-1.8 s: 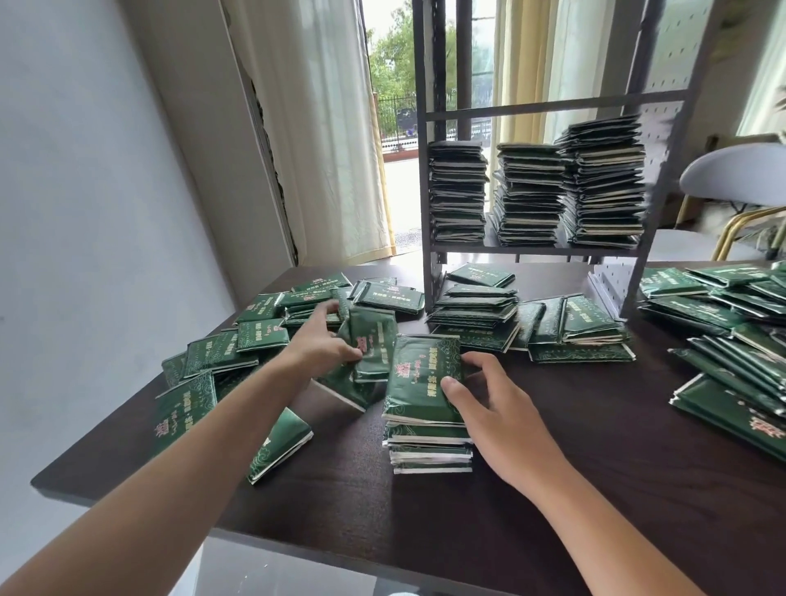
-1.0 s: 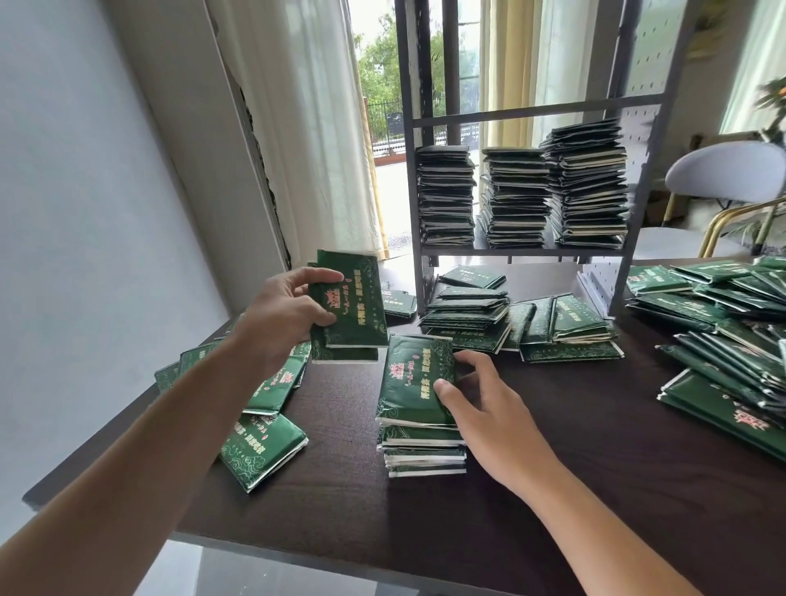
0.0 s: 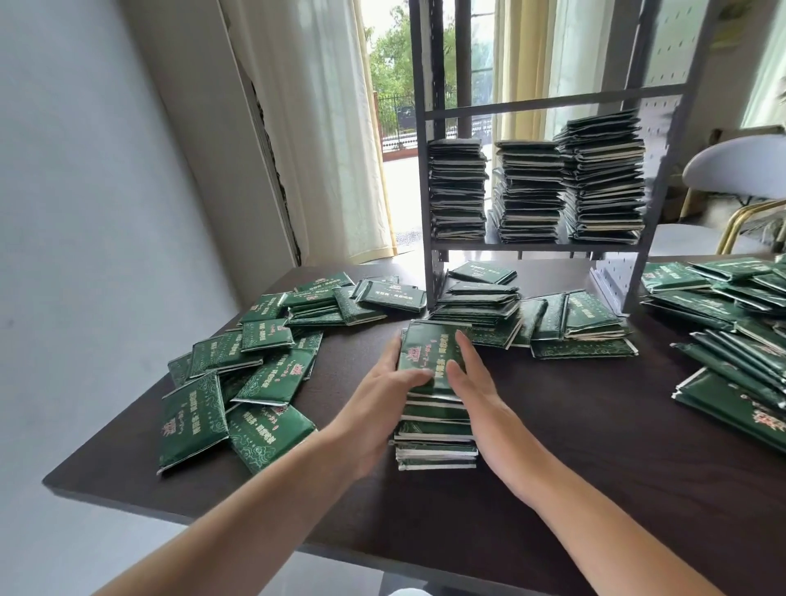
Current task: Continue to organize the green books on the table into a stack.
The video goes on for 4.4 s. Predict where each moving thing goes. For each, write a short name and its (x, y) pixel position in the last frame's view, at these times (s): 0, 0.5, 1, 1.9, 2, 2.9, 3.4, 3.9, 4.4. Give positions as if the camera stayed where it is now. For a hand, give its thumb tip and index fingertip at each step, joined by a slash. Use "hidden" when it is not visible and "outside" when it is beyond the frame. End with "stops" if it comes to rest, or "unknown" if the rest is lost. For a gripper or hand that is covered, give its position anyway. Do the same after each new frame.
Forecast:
small bunch of green books: (431, 358) (419, 371) (411, 371) hidden hidden hidden hidden hidden hidden
green book: (275, 376) (275, 376) (280, 373) (412, 361) (414, 363) (426, 365) stops
green book: (269, 434) (269, 434) (269, 434) (269, 434) (269, 434) (269, 434) (285, 483) (326, 425) (350, 441)
left hand: (431, 369)/(403, 326) (414, 387)/(404, 339) (301, 385)/(289, 366) (388, 353)/(375, 359) (391, 352)/(378, 353) (415, 361)/(423, 360) (344, 445)/(316, 405) (362, 398)/(342, 393) (388, 426)/(357, 395)
right hand: (443, 359)/(451, 323) (404, 421)/(419, 340) (398, 420)/(413, 346) (399, 423)/(441, 331) (406, 420)/(449, 323) (423, 388)/(442, 324) (422, 387)/(431, 333) stops

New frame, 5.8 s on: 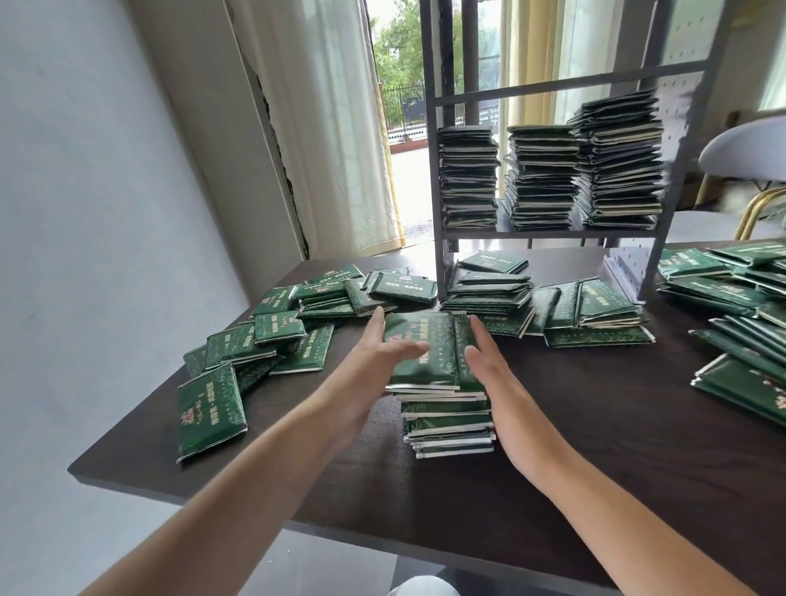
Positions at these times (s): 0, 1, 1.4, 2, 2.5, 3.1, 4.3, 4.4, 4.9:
green book: (210, 410) (210, 410) (198, 405) (325, 377) (390, 309) (419, 337) (426, 346) stops
green book: (303, 349) (303, 349) (303, 349) (303, 349) (303, 349) (303, 349) (321, 347) (333, 352) (354, 355)
left hand: (433, 343)/(386, 301) (407, 344)/(409, 324) (287, 390)/(270, 370) (323, 396)/(340, 357) (399, 308)/(413, 266) (430, 341)/(394, 284) (351, 378)/(343, 372) (362, 385)/(354, 374) (361, 370)/(353, 348)
right hand: (456, 349)/(464, 307) (445, 364)/(460, 309) (439, 362)/(437, 322) (438, 365)/(438, 323) (440, 372)/(443, 319) (452, 375)/(447, 313) (446, 372)/(433, 322) stops

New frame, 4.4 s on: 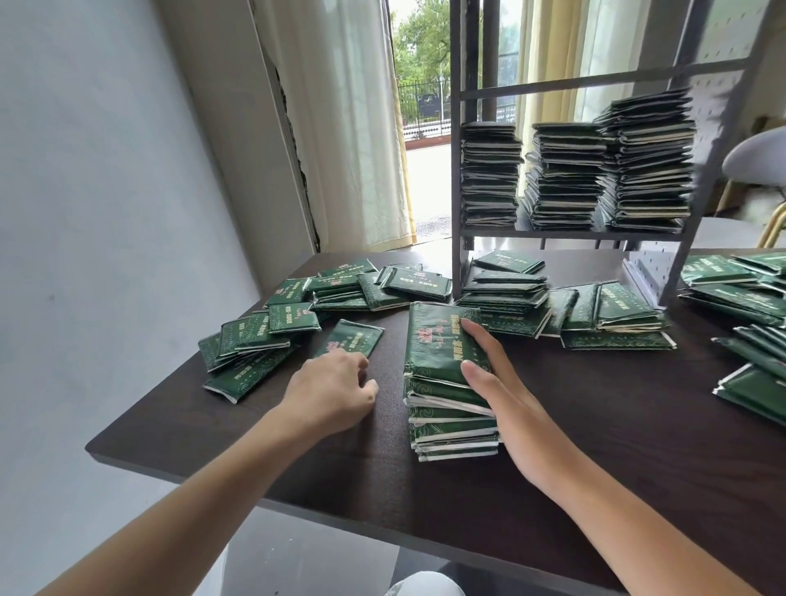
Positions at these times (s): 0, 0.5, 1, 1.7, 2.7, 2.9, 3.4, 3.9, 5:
green book: (348, 344) (368, 348) (371, 323) (417, 283) (458, 332) (461, 336) (444, 337) stops
green book: (293, 317) (293, 317) (293, 317) (293, 317) (293, 317) (293, 317) (293, 317) (295, 317) (359, 324)
left hand: (375, 378)/(367, 367) (374, 363)/(366, 341) (351, 358)/(386, 325) (397, 289)/(406, 271) (425, 330)/(405, 295) (436, 335)/(414, 292) (384, 314)/(396, 313) (315, 350)/(307, 313) (362, 308)/(356, 293)
right hand: (464, 368)/(453, 317) (461, 369)/(450, 320) (464, 369)/(454, 317) (467, 365)/(457, 317) (495, 341)/(484, 303) (497, 336)/(480, 297) (477, 349)/(472, 303) (480, 359)/(471, 302) (478, 361)/(472, 303)

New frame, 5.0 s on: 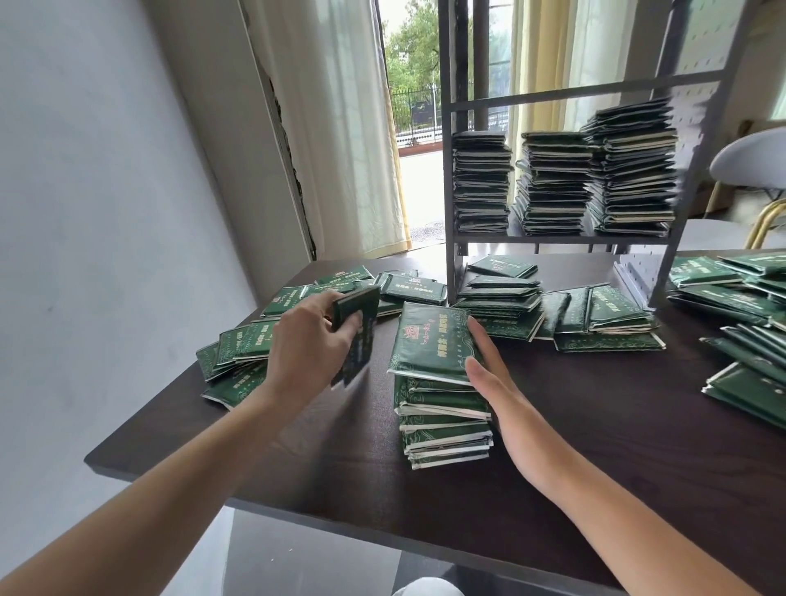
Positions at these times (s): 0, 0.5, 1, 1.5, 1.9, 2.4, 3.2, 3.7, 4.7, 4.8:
green book: (355, 332) (390, 329) (399, 339) (419, 345) (435, 345) (482, 334) (512, 325) stops
green book: (502, 284) (502, 284) (502, 284) (502, 284) (502, 284) (502, 284) (502, 284) (503, 282) (500, 214) (484, 244)
left hand: (357, 316)/(352, 301) (413, 261)/(419, 265) (421, 333)/(447, 300) (428, 337)/(416, 293) (430, 345)/(400, 316) (482, 338)/(477, 312) (496, 282)/(499, 285) (490, 294)/(497, 298) (447, 172)/(476, 143) (460, 184)/(488, 176)
right hand: (471, 365)/(464, 309) (467, 365)/(467, 309) (452, 365)/(459, 313) (473, 357)/(461, 308) (480, 332)/(471, 300) (500, 343)/(510, 295) (534, 339)/(538, 297) stops

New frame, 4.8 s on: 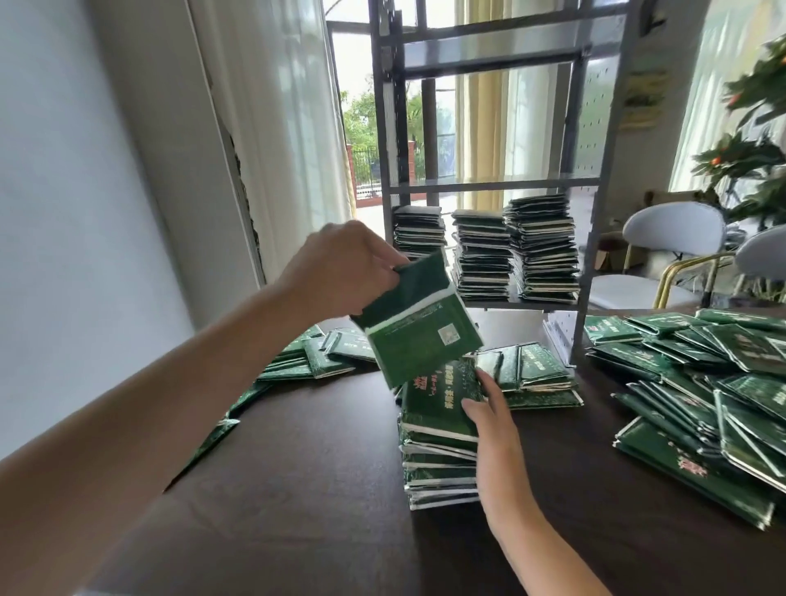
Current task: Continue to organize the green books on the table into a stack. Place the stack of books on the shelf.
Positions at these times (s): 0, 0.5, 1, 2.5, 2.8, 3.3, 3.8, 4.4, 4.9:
tall stack of green books: (440, 441) (440, 441) (440, 441) (437, 448) (441, 448) (457, 364) (469, 157) (447, 105) (446, 117)
green book: (415, 320) (455, 388) (446, 383) (428, 397) (431, 399) (446, 308) (462, 78) (446, 53) (441, 70)
left hand: (393, 266)/(417, 260) (479, 366)/(482, 361) (435, 356)/(434, 348) (422, 400)/(429, 426) (424, 397)/(427, 421) (429, 321)/(433, 349) (440, 120)/(449, 170) (434, 68)/(447, 102) (424, 91)/(449, 102)
right hand: (463, 404)/(467, 359) (462, 402)/(455, 373) (473, 387)/(468, 361) (456, 397)/(437, 432) (457, 394)/(448, 441) (473, 312)/(454, 357) (491, 116)/(478, 167) (459, 74)/(456, 114) (452, 97)/(445, 114)

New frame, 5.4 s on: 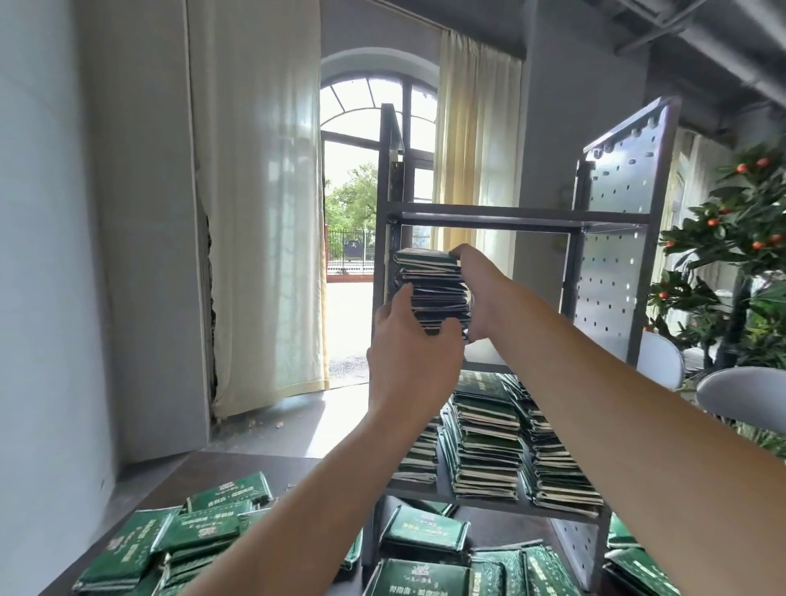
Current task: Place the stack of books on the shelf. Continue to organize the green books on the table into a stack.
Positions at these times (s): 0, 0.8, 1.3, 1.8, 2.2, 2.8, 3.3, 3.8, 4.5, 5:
short pile of green books: (418, 581) (418, 581) (418, 581) (418, 581) outside outside outside outside outside outside
loose pile of green books: (522, 574) (522, 574) (522, 574) (522, 574) outside outside outside outside stops
left hand: (451, 318)/(420, 273) (409, 334)/(413, 331) (426, 372)/(431, 385) (466, 572)/(460, 586) outside/(445, 575) outside outside outside outside outside
right hand: (445, 261)/(433, 282) (453, 263)/(451, 288) (493, 335)/(485, 336) (502, 571)/(502, 595) outside/(493, 588) outside outside outside outside outside

